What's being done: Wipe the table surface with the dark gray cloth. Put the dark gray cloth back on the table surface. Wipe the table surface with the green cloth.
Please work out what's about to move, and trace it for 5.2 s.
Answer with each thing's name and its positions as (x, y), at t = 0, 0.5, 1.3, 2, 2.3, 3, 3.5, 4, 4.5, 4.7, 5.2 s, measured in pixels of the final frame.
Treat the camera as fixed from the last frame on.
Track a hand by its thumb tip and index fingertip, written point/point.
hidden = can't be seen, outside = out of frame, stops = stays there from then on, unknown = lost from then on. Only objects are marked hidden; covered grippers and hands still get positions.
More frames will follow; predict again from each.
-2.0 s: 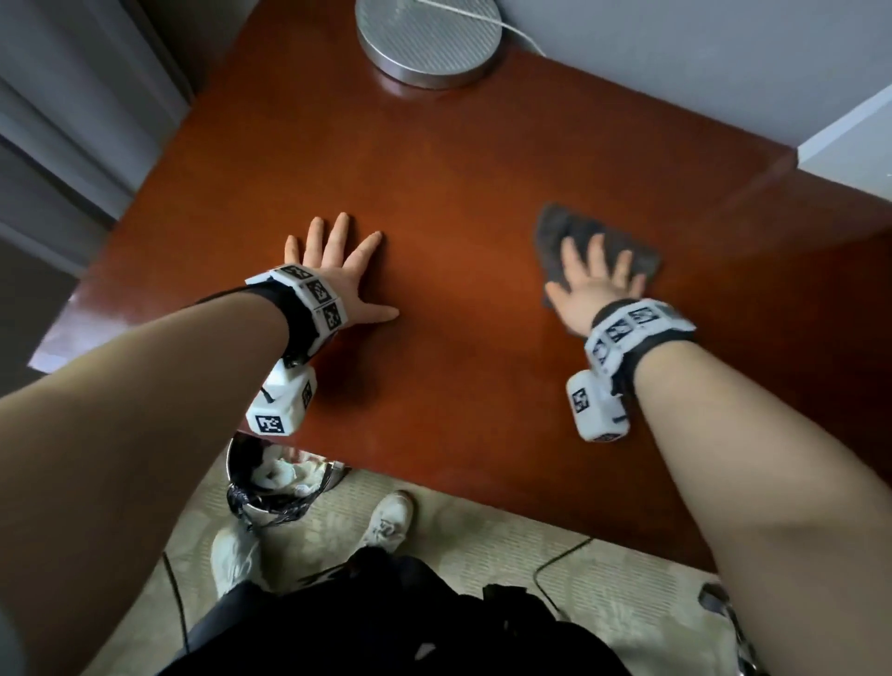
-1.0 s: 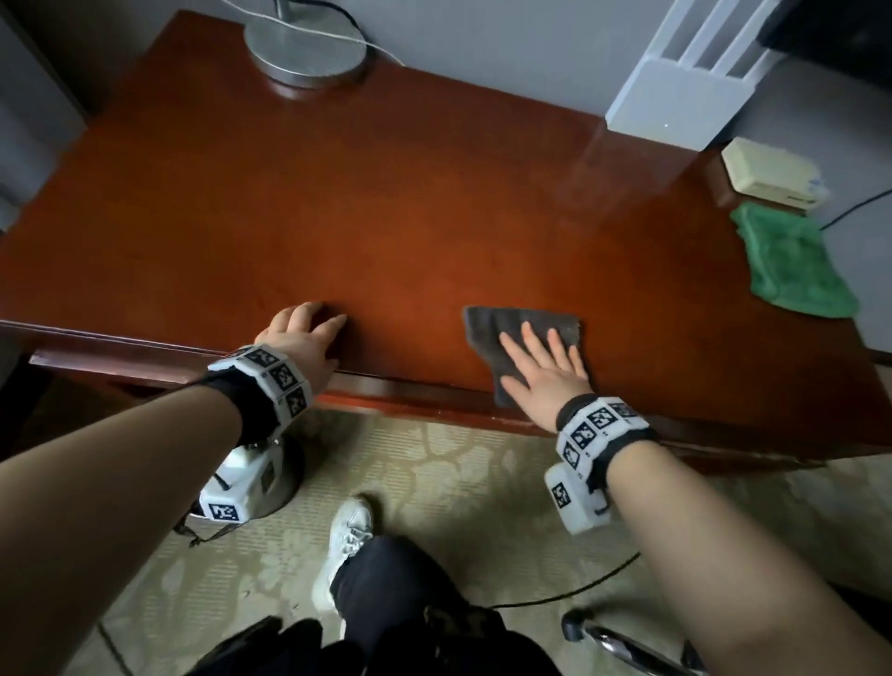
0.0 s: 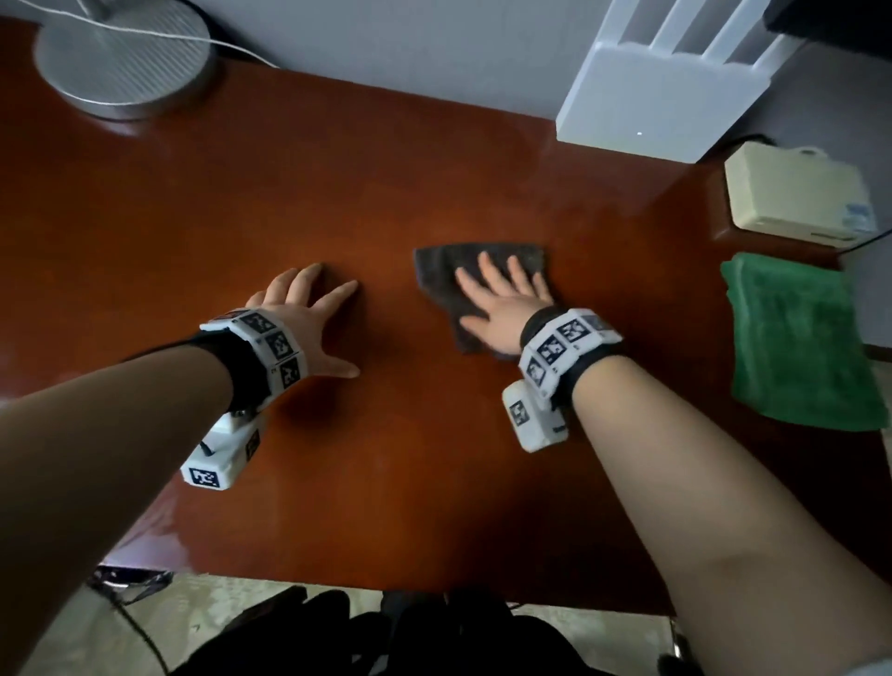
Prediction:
dark gray cloth: (477, 289) (502, 188) (450, 280) (493, 538) (709, 667) (879, 577) (833, 534) (798, 539) stops
green cloth: (800, 342) (800, 342) (800, 342) (800, 342) (800, 342) (800, 342) (800, 342) (800, 342) (746, 308) (726, 296) (644, 213)
left hand: (361, 370)/(357, 277) (363, 369)/(355, 276) (371, 341)/(358, 296) (377, 460)/(361, 406) (567, 575)/(574, 537) (853, 545)/(834, 512) (803, 472)/(789, 457) (635, 415)/(615, 366) (549, 328)/(541, 273) (545, 297)/(538, 238) (550, 296)/(538, 232)
right hand: (459, 314)/(461, 269) (464, 224)/(476, 180) (486, 268)/(501, 250) (570, 503)/(549, 420) (847, 639)/(849, 522) outside outside (851, 388)/(875, 358) (728, 339)/(759, 295) (727, 317)/(741, 273) (648, 238)/(646, 194)

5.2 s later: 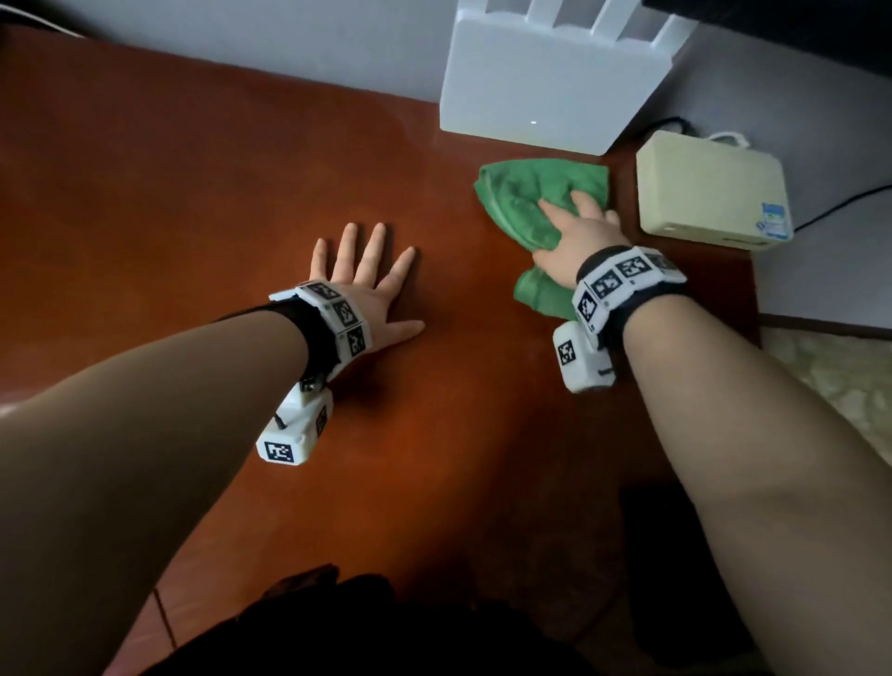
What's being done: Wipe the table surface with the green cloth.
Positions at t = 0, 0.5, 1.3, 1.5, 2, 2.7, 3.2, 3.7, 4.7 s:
green cloth: (541, 216) (547, 234) (580, 211) (529, 190) (529, 195) (487, 282) (513, 323) (530, 363) (442, 396)
left hand: (423, 325)/(411, 247) (425, 325)/(411, 247) (425, 325)/(411, 247) (423, 324)/(411, 247) (391, 340)/(388, 257) (391, 353)/(384, 255) (392, 354)/(387, 256) (391, 354)/(388, 256) (351, 423)/(333, 314)
right hand: (538, 250)/(538, 197) (549, 275)/(547, 219) (578, 249)/(578, 201) (523, 227)/(528, 177) (503, 230)/(522, 186) (509, 307)/(477, 271) (538, 340)/(501, 306) (539, 386)/(525, 341) (476, 424)/(417, 399)

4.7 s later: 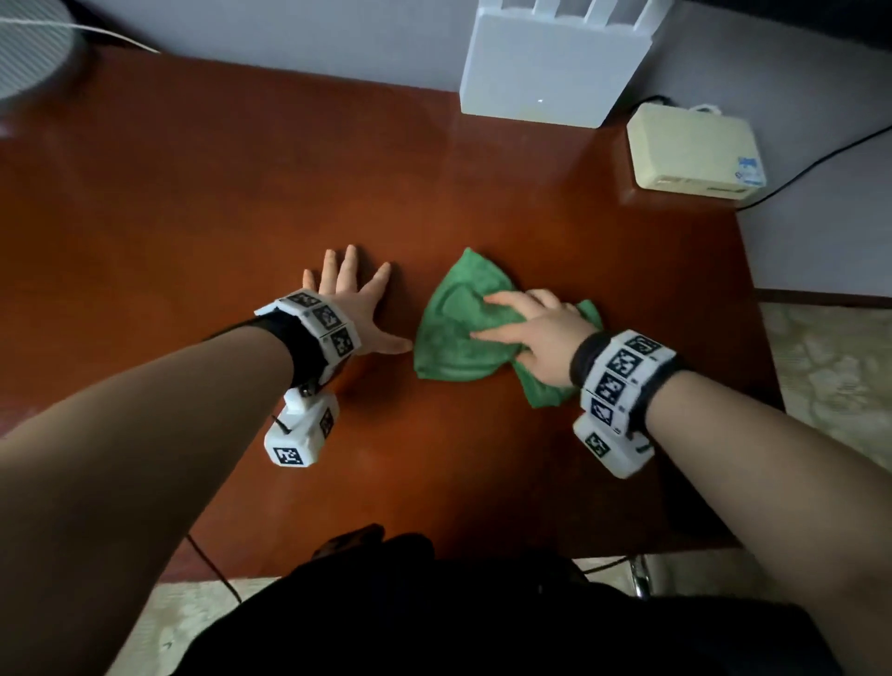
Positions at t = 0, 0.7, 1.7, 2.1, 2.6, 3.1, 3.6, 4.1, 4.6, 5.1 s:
green cloth: (485, 323) (545, 280) (540, 425) (524, 452) (612, 330) (533, 366) (541, 383) (576, 447) (537, 540) (506, 558)
left hand: (412, 348)/(388, 262) (417, 399)/(404, 312) (423, 480)/(400, 422) stops
right hand: (517, 341)/(465, 325) (556, 317)/(533, 284) (611, 435)/(544, 426) (580, 475)/(521, 451) (646, 368)/(609, 335) (573, 385)/(555, 338) (566, 413)/(574, 375) (619, 475)/(598, 412) (566, 562)/(537, 505) (534, 582)/(501, 521)

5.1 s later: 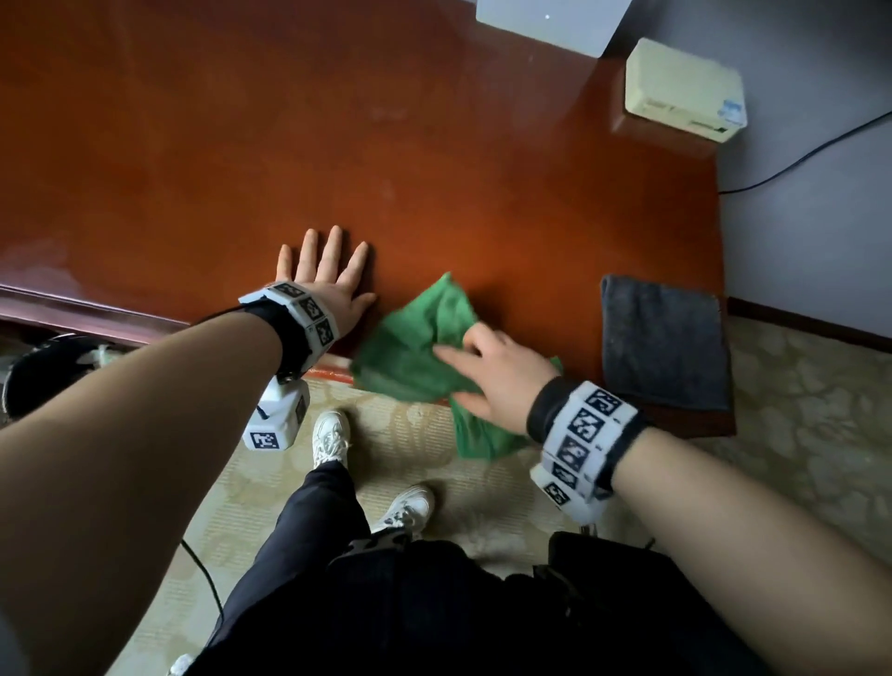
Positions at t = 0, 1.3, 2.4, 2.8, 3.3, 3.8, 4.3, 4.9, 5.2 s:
green cloth: (432, 360) (365, 193) (351, 188) (249, 231) (340, 175) (447, 113) (483, 93) (393, 87) (269, 190)
left hand: (375, 290)/(365, 241) (198, 273)/(176, 206) (185, 276)/(180, 209) (188, 277)/(181, 208) (194, 242)/(186, 167) (228, 191)/(201, 122) (219, 181)/(188, 107) (218, 183)/(188, 110) (192, 172)/(190, 112)
right hand: (452, 381)/(434, 330) (360, 229)/(376, 185) (355, 215)/(354, 173) (268, 256)/(245, 213) (339, 206)/(334, 171) (441, 127)/(459, 115) (470, 110)/(478, 93) (381, 106)/(397, 86) (312, 186)/(259, 168)

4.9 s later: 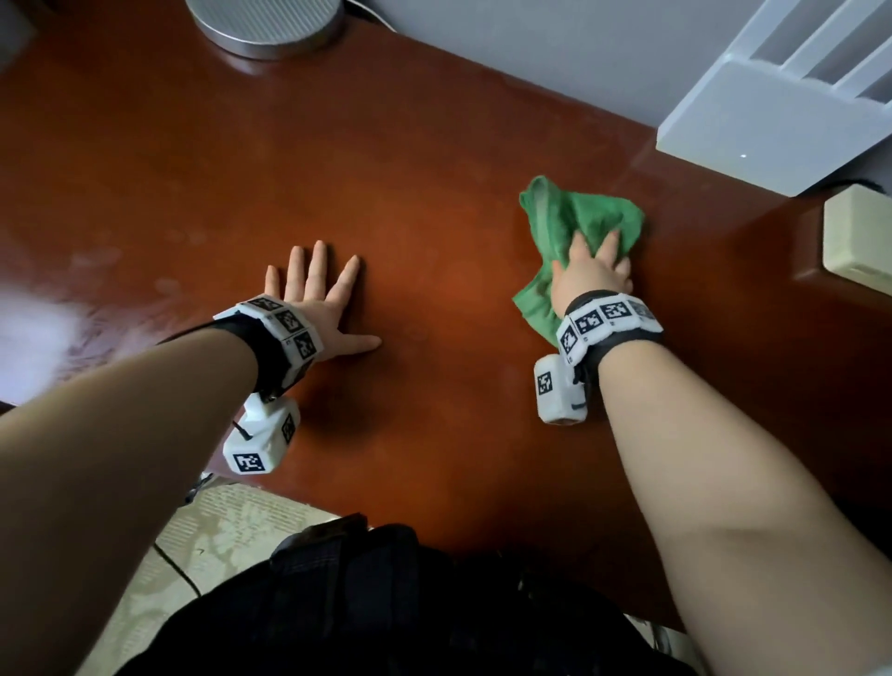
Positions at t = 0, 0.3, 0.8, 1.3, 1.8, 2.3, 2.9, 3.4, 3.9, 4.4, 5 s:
green cloth: (571, 240) (435, 360) (439, 271) (457, 211) (615, 244) (630, 209) (569, 189) (491, 156) (599, 146) (601, 153) (607, 95)
left hand: (381, 342)/(357, 258) (355, 325)/(358, 259) (353, 323)/(347, 257) (351, 328)/(348, 260) (351, 325)/(349, 258) (387, 272)/(375, 199) (421, 240)/(419, 153) (420, 238)/(417, 153) (421, 239)/(417, 154) (422, 239)/(418, 154) (427, 229)/(435, 141)
right hand: (557, 263)/(572, 234) (482, 361)/(426, 333) (465, 301)/(427, 271) (469, 242)/(450, 213) (612, 283)/(603, 246) (621, 248)/(629, 209) (594, 212)/(584, 175) (506, 187)/(489, 154) (593, 182)/(592, 149) (597, 186)/(605, 158) (591, 126)/(606, 104)

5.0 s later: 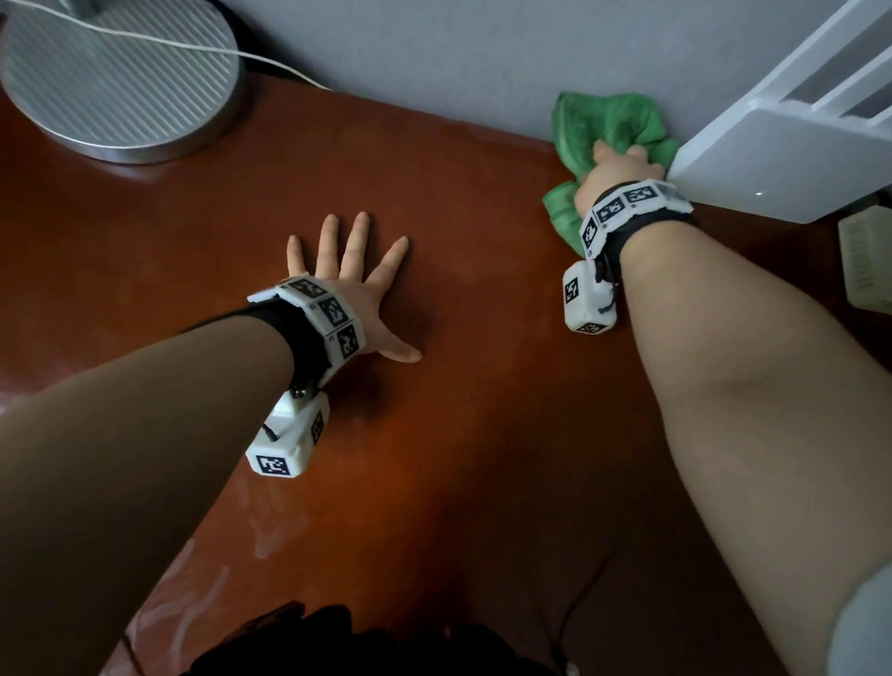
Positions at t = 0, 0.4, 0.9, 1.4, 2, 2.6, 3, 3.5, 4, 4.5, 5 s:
green cloth: (602, 146) (492, 251) (482, 209) (461, 162) (438, 141) (391, 147) (449, 122) (366, 134) (294, 181) (245, 223) (236, 217)
left hand: (419, 362)/(405, 239) (422, 364)/(406, 238) (422, 361)/(404, 237) (422, 359)/(395, 230) (328, 329)/(264, 214) (326, 327)/(265, 215) (325, 326)/(263, 214) (325, 324)/(260, 211) (235, 344)/(206, 235) (193, 375)/(122, 240) (186, 375)/(123, 242)
right hand: (588, 187)/(599, 152) (532, 273)/(483, 244) (509, 246)/(478, 210) (473, 204)/(451, 161) (440, 188)/(424, 136) (418, 192)/(388, 154) (461, 170)/(443, 126) (384, 172)/(369, 128) (347, 200)/(297, 175) (301, 229)/(229, 219) (285, 254)/(225, 224)

